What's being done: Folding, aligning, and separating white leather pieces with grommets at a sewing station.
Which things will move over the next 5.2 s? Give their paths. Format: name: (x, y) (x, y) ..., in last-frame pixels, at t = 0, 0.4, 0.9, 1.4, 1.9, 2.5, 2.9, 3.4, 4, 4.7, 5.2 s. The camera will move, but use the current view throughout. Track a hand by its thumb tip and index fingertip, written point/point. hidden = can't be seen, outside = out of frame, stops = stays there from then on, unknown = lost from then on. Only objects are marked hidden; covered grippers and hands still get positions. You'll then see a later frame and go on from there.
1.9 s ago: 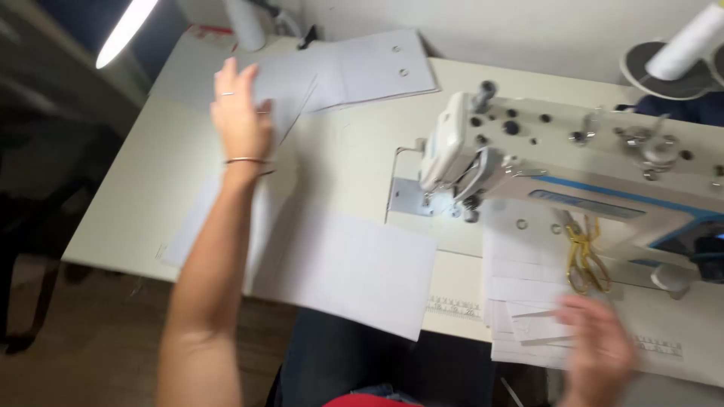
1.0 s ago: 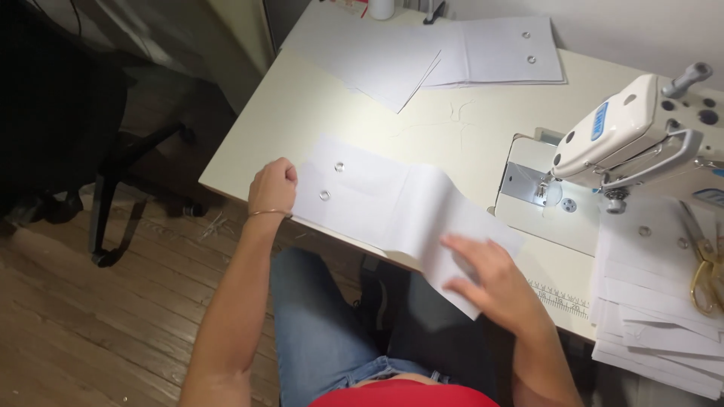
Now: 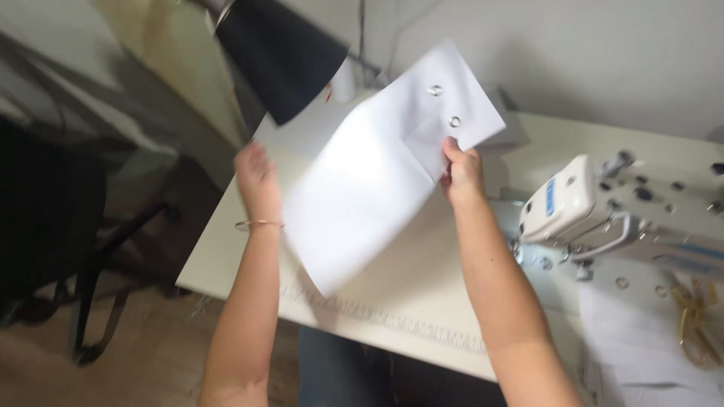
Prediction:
long white panel with sewn grommet pocket: (387, 167) (415, 127) (415, 122) (419, 141) stops
long plain white leather panel: (296, 141) (341, 136) (311, 136) (240, 267) (383, 269) (356, 261) (381, 245) (461, 279) (490, 228) (491, 218) (476, 236)
plain white leather panels: hidden hidden hidden hidden (371, 286) (345, 257) (327, 237) (306, 222) (292, 229) stops
small white piece with two grommets: (636, 296) (636, 296) (636, 296) (636, 296) (636, 296) (636, 296) (636, 296) (636, 296) (636, 296) (635, 304) (648, 312)
left hand: (272, 166)/(253, 145) (381, 189)/(376, 170) (321, 175)/(323, 170) (262, 223)/(285, 218) (379, 309)/(377, 281) (297, 271)/(283, 252) (455, 370)/(465, 348) (357, 276)/(355, 273) (434, 150)/(421, 143) (491, 294)/(509, 262) (452, 308)/(483, 299)
right hand: (445, 135)/(448, 144) (464, 132)/(473, 133) (425, 167)/(433, 144) (302, 278)/(296, 194) (484, 288)/(489, 272) (451, 295)/(454, 296) (476, 271)/(482, 269) (544, 359)/(540, 332) (521, 386)/(523, 342) (608, 327)/(631, 289) (663, 295)/(658, 279)

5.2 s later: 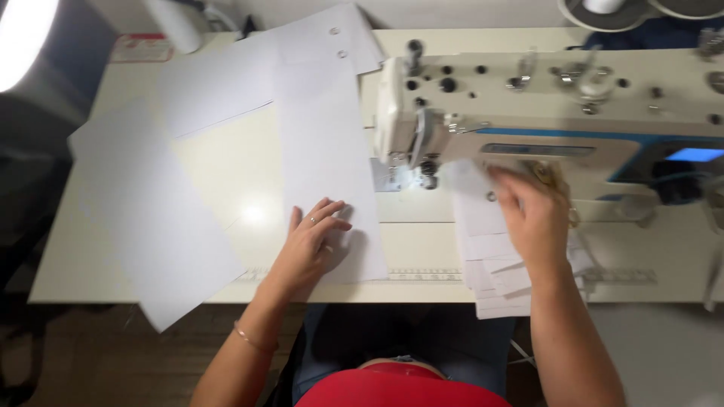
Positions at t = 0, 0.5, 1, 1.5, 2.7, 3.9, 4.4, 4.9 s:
long plain white leather panel: (326, 170) (315, 158) (312, 151) (312, 166) (308, 169) (308, 153) (335, 141) (341, 135)
small white piece with two grommets: (498, 203) (366, 250) (324, 231) (325, 236) (328, 235) (329, 233) (342, 241) (348, 230)
left hand: (320, 248)/(349, 232) (322, 259)/(345, 227) (274, 243)/(300, 206) (286, 247)/(301, 217) (279, 234)/(275, 213) (319, 200)/(320, 172) (347, 192)/(351, 172) (353, 177)/(364, 155)
right hand: (495, 184)/(488, 170) (379, 335)/(371, 301) (416, 278)/(397, 262) (415, 264)/(382, 272) (400, 278)/(368, 282) (396, 283)/(367, 274) (390, 291)/(383, 287) (393, 278)/(388, 274)

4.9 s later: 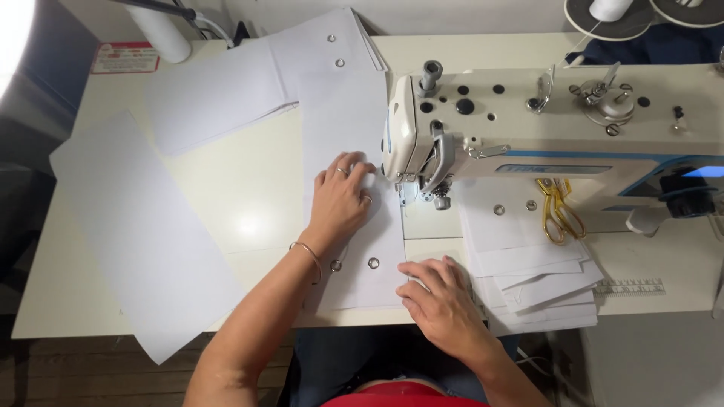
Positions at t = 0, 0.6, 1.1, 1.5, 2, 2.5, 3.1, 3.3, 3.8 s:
long plain white leather panel: (348, 153) (350, 154) (351, 155) (349, 165) (350, 161) (348, 136) (351, 115) (347, 114) (347, 99)
small white piece with two grommets: (356, 249) (358, 251) (356, 248) (355, 250) (354, 238) (352, 206) (352, 182) (350, 180) (350, 163)
left hand: (360, 195)/(372, 172) (360, 201)/(376, 173) (359, 199)/(375, 172) (370, 211)/(380, 187) (396, 238)/(395, 201) (392, 211)/(381, 181) (377, 231)/(386, 226) (365, 233)/(386, 230) (367, 211)/(385, 212)
right hand: (407, 301)/(402, 298) (408, 303)/(402, 299) (405, 300)/(401, 297) (407, 301)/(401, 298) (407, 288)/(399, 283) (417, 253)/(396, 247) (421, 234)/(394, 227) (421, 232)/(391, 219) (421, 221)/(395, 204)

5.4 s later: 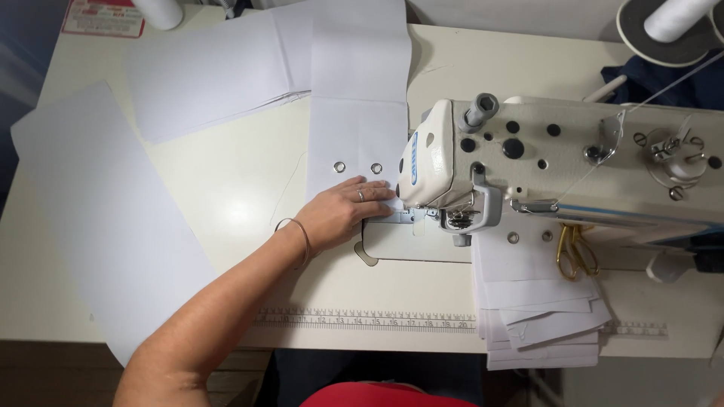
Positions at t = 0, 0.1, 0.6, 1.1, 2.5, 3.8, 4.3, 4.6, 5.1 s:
long plain white leather panel: (359, 85) (359, 86) (363, 99) (362, 96) (318, 103) (252, 279) (254, 263) (256, 251) (259, 228)
small white piece with two grommets: (358, 154) (359, 154) (360, 165) (359, 160) (342, 183) (349, 277) (350, 263) (350, 253) (352, 230)
left hand: (370, 208)/(389, 213) (374, 208)/(389, 212) (372, 220)/(389, 223) (372, 216)/(391, 219) (274, 106)/(283, 82) (371, 319)/(370, 281) (369, 308)/(372, 268) (369, 298)/(373, 257) (372, 274)/(374, 234)
right hand: (700, 307)/(707, 299) (655, 295)/(662, 285) (461, 228)/(472, 221) (467, 223)/(473, 222) (474, 227)/(466, 236) (444, 341)/(401, 334) (434, 325)/(399, 324) (435, 314)/(399, 310) (426, 297)/(400, 283)

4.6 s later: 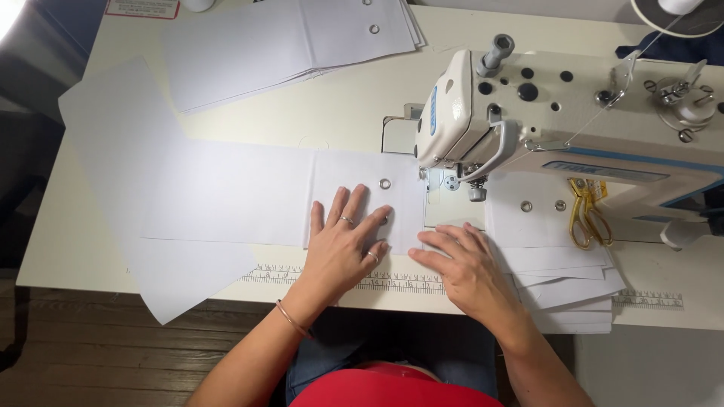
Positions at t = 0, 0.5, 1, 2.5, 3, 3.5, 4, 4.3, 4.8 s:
long plain white leather panel: (281, 197) (283, 177) (286, 157) (285, 118) (285, 118) (271, 145) (350, 309) (378, 320) (379, 311)
small white piece with two grommets: (368, 202) (369, 182) (371, 162) (372, 123) (371, 120) (362, 140) (363, 236) (376, 243) (375, 235)
left hand: (385, 243)/(389, 207) (388, 223)/(389, 187) (388, 202)/(388, 168) (391, 160)/(391, 129) (390, 155)/(390, 127) (366, 146)/(353, 121) (380, 248)/(386, 203) (427, 262)/(422, 210) (426, 253)/(422, 202)
right hand: (447, 260)/(412, 257) (439, 245)/(414, 233) (434, 233)/(415, 214) (477, 193)/(481, 201) (471, 188)/(479, 195) (485, 194)/(487, 185) (472, 234)/(465, 225) (492, 229)/(483, 220) (480, 200)/(475, 194)

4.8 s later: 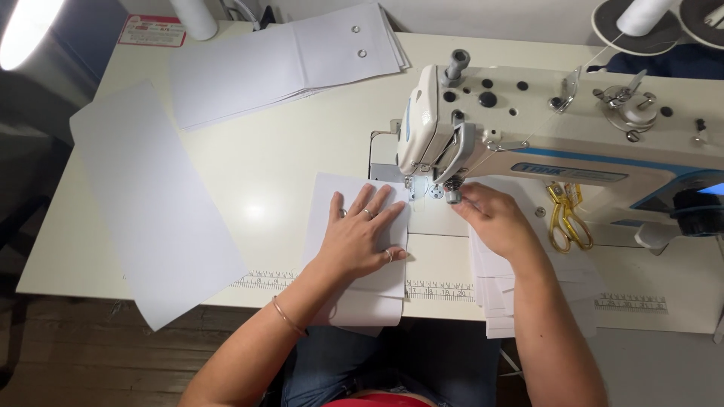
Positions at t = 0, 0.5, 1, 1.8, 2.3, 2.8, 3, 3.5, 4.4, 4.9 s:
long plain white leather panel: (362, 309) (359, 309) (381, 307) (378, 300) (368, 291) (362, 275) (362, 267) (358, 247) (349, 207) (345, 192)
small white piece with two grommets: (359, 235) (358, 233) (359, 234) (362, 220) (363, 200) (365, 175) (365, 166) (364, 141) (369, 111) (367, 106)
left hand: (407, 251)/(403, 203) (409, 247)/(402, 200) (389, 291)/(387, 255) (383, 265)/(390, 248) (380, 245)/(388, 227) (374, 233)/(398, 229) (377, 222)/(399, 219) (378, 196)/(394, 192) (386, 168)/(385, 140) (339, 129)/(345, 105)
right hand: (454, 198)/(452, 194) (444, 185)/(449, 189) (435, 192)/(444, 186) (442, 203)/(447, 190) (399, 307)/(392, 303) (398, 299)/(391, 290) (400, 300)/(392, 291) (606, 254)/(627, 232) (362, 291)/(356, 249) (357, 283)/(348, 237)

